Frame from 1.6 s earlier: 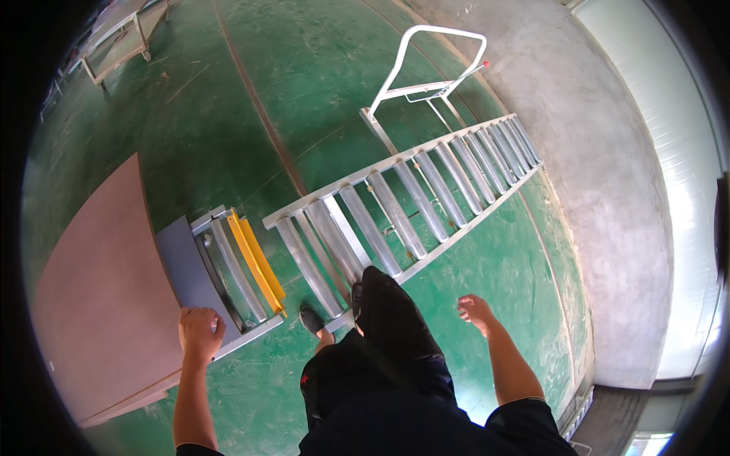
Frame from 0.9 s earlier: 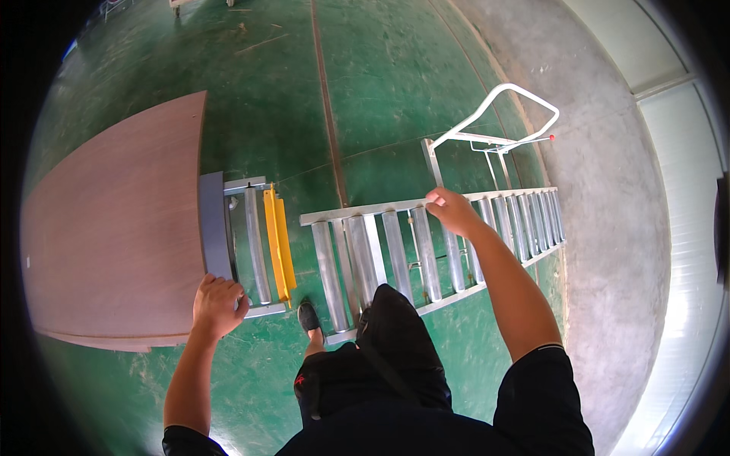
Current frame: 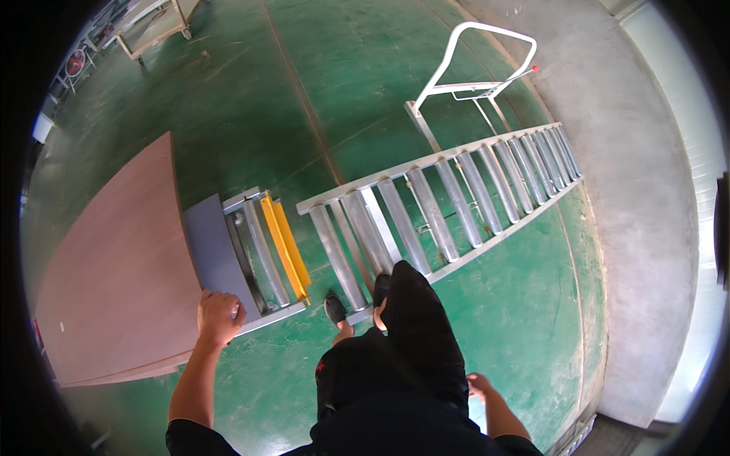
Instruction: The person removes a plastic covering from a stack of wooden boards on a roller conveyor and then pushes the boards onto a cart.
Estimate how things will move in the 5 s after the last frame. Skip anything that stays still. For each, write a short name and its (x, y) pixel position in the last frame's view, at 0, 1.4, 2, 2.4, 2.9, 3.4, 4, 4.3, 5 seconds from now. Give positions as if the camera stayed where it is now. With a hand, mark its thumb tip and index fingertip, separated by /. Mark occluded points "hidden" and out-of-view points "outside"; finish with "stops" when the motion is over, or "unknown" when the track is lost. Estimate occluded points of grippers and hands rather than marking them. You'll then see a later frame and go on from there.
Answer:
stack of brown wooden boards: (120, 279) (124, 289) (134, 327) (131, 332) (139, 343) (139, 343) (142, 345) (139, 339) (141, 337)
left hand: (239, 308)/(237, 312) (247, 319)/(243, 321) (264, 345)/(261, 350) (263, 347)/(261, 349) (260, 391)/(255, 390) (245, 380)/(249, 372) (188, 386)/(200, 377) (189, 390)/(200, 378) (195, 390)/(203, 376)
right hand: (464, 380)/(462, 380) (477, 385)/(476, 388) (477, 350)/(475, 349) (478, 337)/(477, 335) (480, 331)/(478, 328) (479, 319)/(476, 314) (473, 316)/(469, 313) stops

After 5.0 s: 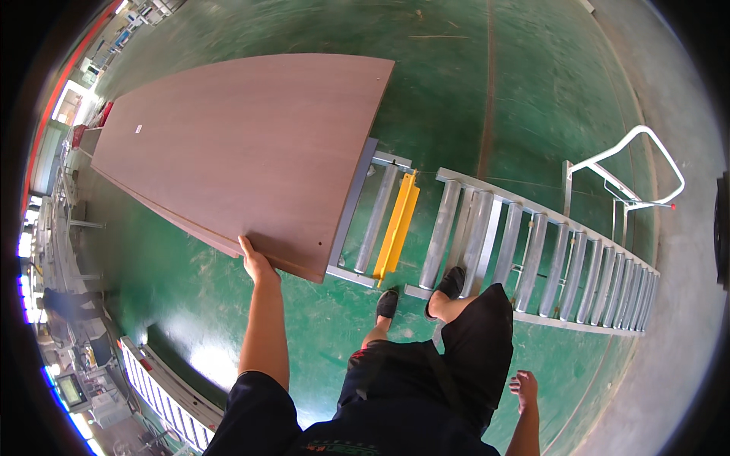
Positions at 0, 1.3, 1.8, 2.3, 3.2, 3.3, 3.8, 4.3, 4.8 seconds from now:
stack of brown wooden boards: (245, 154) (274, 162) (299, 160) (318, 169) (363, 189) (366, 190) (407, 196) (451, 210) (499, 228)
left hand: (241, 235)/(256, 238) (285, 254)/(297, 257) (303, 255)/(319, 259) (317, 264)/(332, 265) (366, 278)/(374, 280) (371, 279)/(380, 282) (399, 283)/(407, 285) (440, 290)/(446, 293) (480, 298)/(489, 306)
right hand: (519, 374)/(517, 372) (495, 384)/(493, 380) (490, 381)/(488, 379) (483, 384)/(481, 381) (487, 393)/(485, 391) (492, 388)/(490, 384) (515, 378)/(514, 371) (509, 399)/(507, 395) (510, 411)/(507, 408)

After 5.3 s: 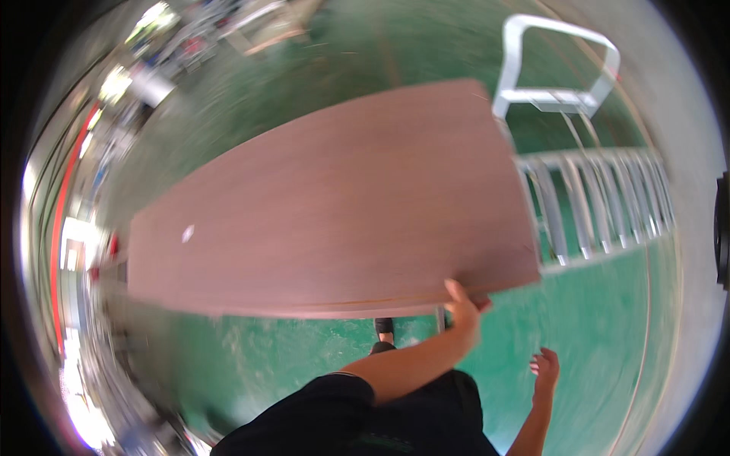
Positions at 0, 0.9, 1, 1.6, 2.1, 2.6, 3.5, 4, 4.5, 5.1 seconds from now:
stack of brown wooden boards: (336, 211) (280, 212) (280, 212) (364, 220) (427, 213) (453, 203) (498, 181) (500, 161) (549, 162) (549, 162)
left hand: (451, 282)/(467, 294) (325, 341)/(334, 343) (307, 322)/(318, 327) (287, 334)/(280, 340) (364, 306)/(333, 289) (401, 297)/(362, 276) (493, 272)/(494, 228) (490, 251)/(493, 211) (658, 225)/(663, 205) (667, 223)/(671, 205)
right hand: (540, 357)/(541, 350) (474, 232)/(472, 213) (471, 226)/(468, 206) (534, 248)/(529, 227) (555, 250)/(554, 230) (582, 240)/(587, 223) (555, 372)/(553, 373) (581, 383)/(578, 382) (646, 363)/(644, 362) (641, 379)/(637, 380)

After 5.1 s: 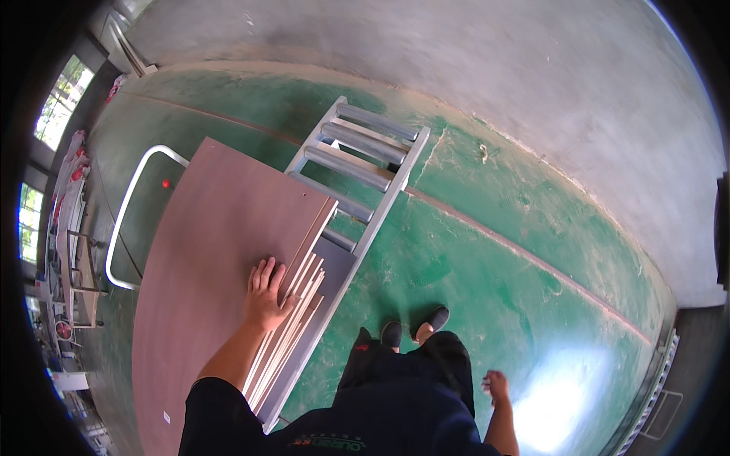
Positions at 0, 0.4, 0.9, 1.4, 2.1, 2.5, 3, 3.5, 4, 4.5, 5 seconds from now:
left hand: (291, 298)/(281, 267) (303, 279)/(294, 248) (317, 259)/(308, 229) (337, 238)/(325, 211) (334, 110)/(310, 118) (300, 76)/(281, 85) (308, 62)/(298, 72) (256, 93)/(259, 104) (249, 113)/(245, 123) (262, 101)/(267, 109) (192, 197)/(193, 213)
right hand: (490, 375)/(488, 374) (527, 293)/(524, 291) (527, 237)/(524, 238) (517, 160)/(515, 163) (486, 84)/(483, 86) (463, 54)/(463, 57) (360, 31)/(361, 34) (237, 50)/(236, 52) (189, 92)/(189, 95) (128, 160)/(127, 163) (155, 187)/(154, 197)

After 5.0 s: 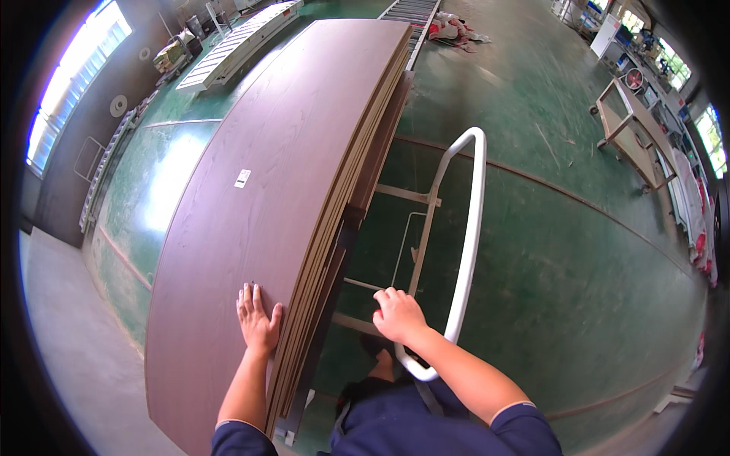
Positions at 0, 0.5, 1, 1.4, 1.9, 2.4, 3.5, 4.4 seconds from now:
stack of brown wooden boards: (262, 217) (271, 201) (273, 197) (274, 195) (273, 188) (275, 182) (298, 250) (298, 250)
cart lever with red knob: (381, 313) hidden hidden hidden (386, 318) (386, 318) (398, 275) (424, 161)
right hand: (377, 314)/(378, 299) (295, 230)/(328, 208) (299, 232)/(329, 212) (297, 237)/(328, 216) (292, 248)/(322, 225) (289, 258)/(320, 235) (394, 274)/(395, 271) (422, 156)/(422, 155)

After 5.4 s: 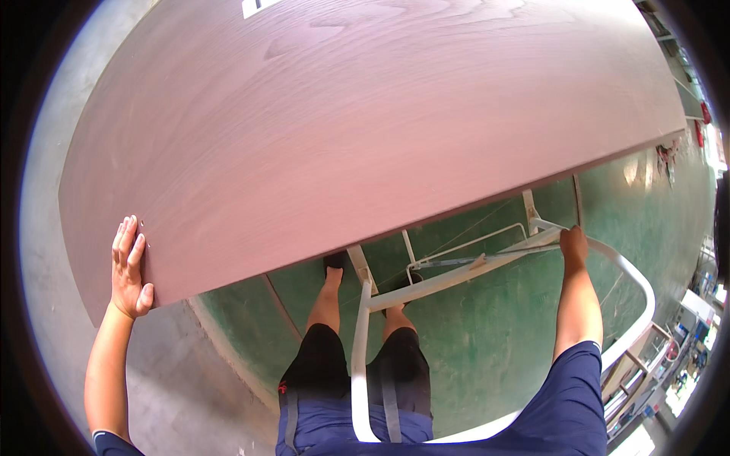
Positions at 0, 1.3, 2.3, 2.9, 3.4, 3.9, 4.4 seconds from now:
stack of brown wooden boards: (342, 125) (309, 58) (355, 61) (436, 58) (420, 17) outside outside
roller-top cart with white handle: (456, 268) (471, 290) (501, 311) (528, 282) (534, 211) (481, 128) (440, 56)
left hand: (151, 283)/(144, 234) (417, 407)/(409, 406) (415, 406)/(406, 406) (402, 364)/(393, 362) (405, 320)/(397, 322) (387, 181)/(372, 190) (378, 82)/(365, 100)
right hand: (562, 232)/(568, 232) (607, 293)/(602, 289) (617, 292)/(611, 289) (595, 262)/(592, 261) (591, 211)/(588, 212) (578, 112)/(576, 107) (541, 50)/(542, 56)

